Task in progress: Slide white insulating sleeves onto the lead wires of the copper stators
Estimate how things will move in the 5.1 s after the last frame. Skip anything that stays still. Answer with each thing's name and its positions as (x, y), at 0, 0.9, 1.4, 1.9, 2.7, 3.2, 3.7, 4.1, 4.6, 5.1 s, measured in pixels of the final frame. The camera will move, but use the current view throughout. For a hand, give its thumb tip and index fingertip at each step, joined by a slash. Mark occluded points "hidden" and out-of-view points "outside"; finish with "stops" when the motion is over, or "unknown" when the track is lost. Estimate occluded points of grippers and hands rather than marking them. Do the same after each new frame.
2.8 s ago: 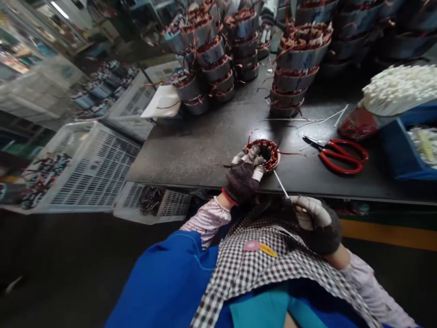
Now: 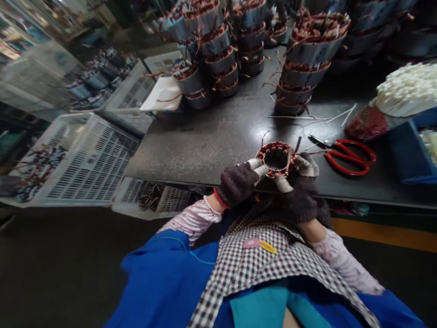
copper-wound stator: (277, 160) (274, 159) (269, 154) (269, 155) (269, 154) (269, 152) (270, 156) (273, 161) (277, 157) (283, 156)
white insulating sleeve: (289, 159) (304, 159) (290, 142) (280, 130) hidden hidden (282, 130) hidden hidden hidden
white insulating sleeve: hidden outside (282, 178) (280, 170) hidden hidden (283, 175) (304, 158) (304, 146) (305, 138)
white insulating sleeve: hidden hidden hidden hidden hidden hidden hidden hidden (420, 116) (288, 190)
left hand: (259, 177)/(267, 167) (267, 167)/(273, 167) (269, 163)/(271, 157) (273, 167)/(277, 164) (273, 168)/(277, 166) (275, 168)/(279, 166) (274, 168)/(277, 167) (278, 172)/(276, 173) (274, 171)/(282, 165) (268, 160)/(280, 161)
right hand: (280, 174)/(289, 162) outside (292, 191)/(291, 189) (278, 169)/(280, 169) (276, 169)/(277, 169) (278, 173)/(273, 173) (279, 177)/(281, 182) (329, 136)/(321, 144) outside/(436, 108) (296, 218)/(289, 215)

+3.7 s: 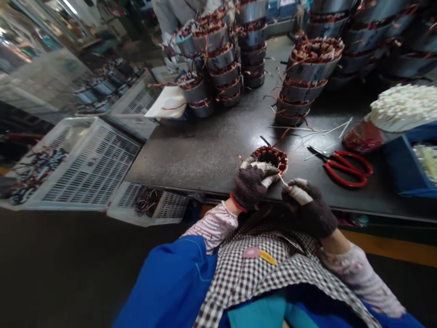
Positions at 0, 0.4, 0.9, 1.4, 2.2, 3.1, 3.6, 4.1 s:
copper-wound stator: (270, 162) (273, 167) (277, 164) (282, 162) (274, 162) (273, 163) (274, 160) (270, 161)
white insulating sleeve: (283, 181) (303, 165) (304, 154) (304, 146) (298, 128) (296, 131) (297, 130) (293, 131)
white insulating sleeve: hidden hidden (413, 128) (288, 196) (282, 190) (279, 182) stops
left hand: (274, 174)/(277, 173) (278, 178)/(276, 179) (274, 177)/(282, 171) (268, 166)/(280, 168) (268, 170)/(272, 160) (270, 173)/(275, 162) (274, 177)/(280, 171) (269, 175)/(276, 173)
right hand: (279, 183)/(281, 188) (327, 145)/(320, 152) (433, 124)/(427, 121) (296, 226)/(289, 222) (287, 206)/(278, 200) (282, 185)/(286, 178) (278, 180)/(276, 177) (272, 183)/(268, 185)

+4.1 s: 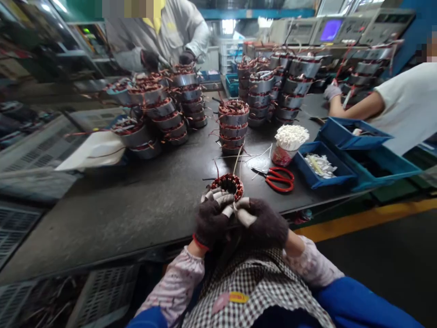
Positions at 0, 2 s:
red-handled scissors: (276, 178) (271, 196)
white insulating sleeve: (234, 208) (249, 194)
left hand: (229, 203)/(234, 199) (233, 208)/(224, 191)
right hand: (231, 210)/(229, 213) (262, 199)/(266, 197)

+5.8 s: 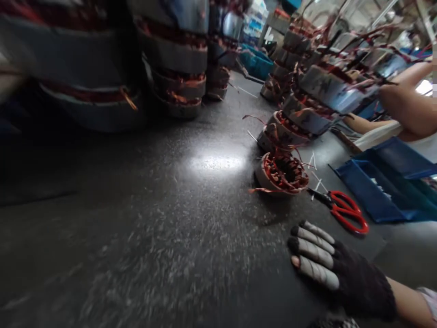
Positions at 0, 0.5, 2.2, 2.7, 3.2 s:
copper-wound stator: (282, 176) (282, 176) (223, 189) (203, 172) (203, 172)
copper-wound stator: (330, 86) (330, 86) (285, 210) (243, 229) (255, 240)
copper-wound stator: (307, 116) (307, 116) (307, 116) (316, 158) (327, 212)
red-handled scissors: (343, 210) (340, 207) (97, 227) stops
right hand: (316, 296)/(290, 271) (321, 210)/(312, 195) (281, 247)/(268, 237) unknown

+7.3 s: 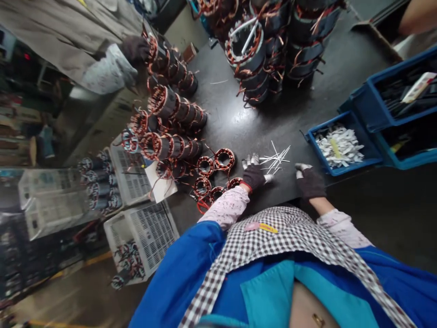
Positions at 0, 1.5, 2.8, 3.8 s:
bunch of loose white sleeves: (276, 159) (278, 169) (298, 195) hidden
left hand: (267, 173)/(260, 155) (264, 169)/(263, 161) (282, 188)/(283, 183) (274, 169)/(273, 159)
right hand: (297, 171)/(291, 164) (287, 172)/(280, 165) (297, 191)/(289, 190) (301, 183)/(299, 182)

